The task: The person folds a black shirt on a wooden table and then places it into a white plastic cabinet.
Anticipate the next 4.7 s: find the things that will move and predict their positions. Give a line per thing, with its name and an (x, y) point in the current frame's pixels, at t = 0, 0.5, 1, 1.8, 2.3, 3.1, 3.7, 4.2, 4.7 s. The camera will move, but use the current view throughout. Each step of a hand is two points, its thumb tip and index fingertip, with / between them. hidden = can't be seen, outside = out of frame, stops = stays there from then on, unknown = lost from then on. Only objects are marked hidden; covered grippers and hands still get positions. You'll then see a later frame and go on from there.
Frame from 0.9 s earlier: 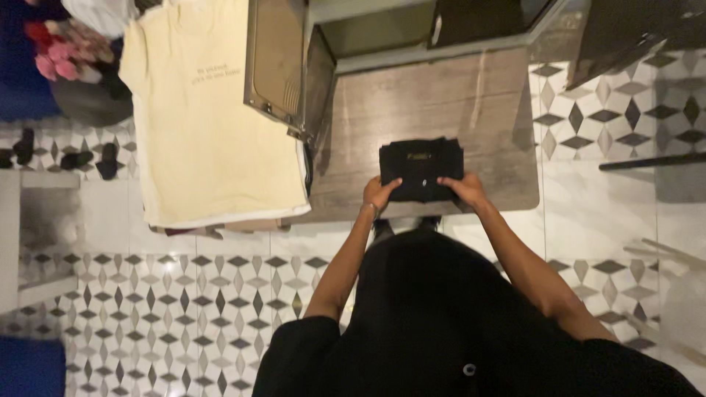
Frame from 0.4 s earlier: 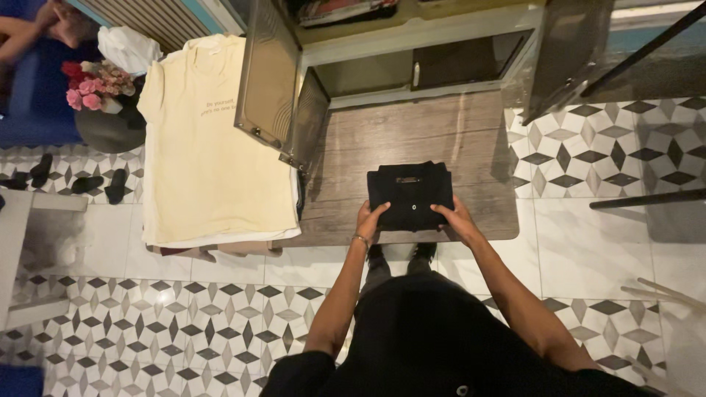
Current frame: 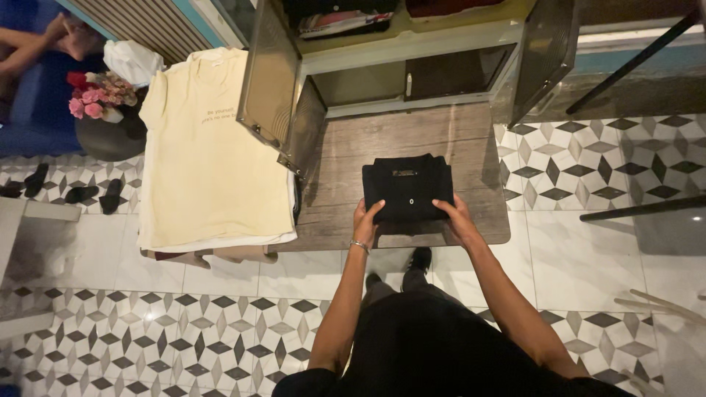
folded black polo shirt: (408, 190) (395, 157) (396, 109) (427, 66) (440, 29) outside outside outside outside
left hand: (383, 202)/(379, 193) (363, 170)/(360, 160) (365, 115)/(364, 101) (393, 71)/(395, 52) (411, 26)/(409, 6) outside outside outside outside
right hand: (435, 202)/(434, 189) (433, 169)/(427, 161) (431, 132)/(430, 108) (462, 93)/(457, 73) (474, 59)/(472, 37) outside outside outside outside

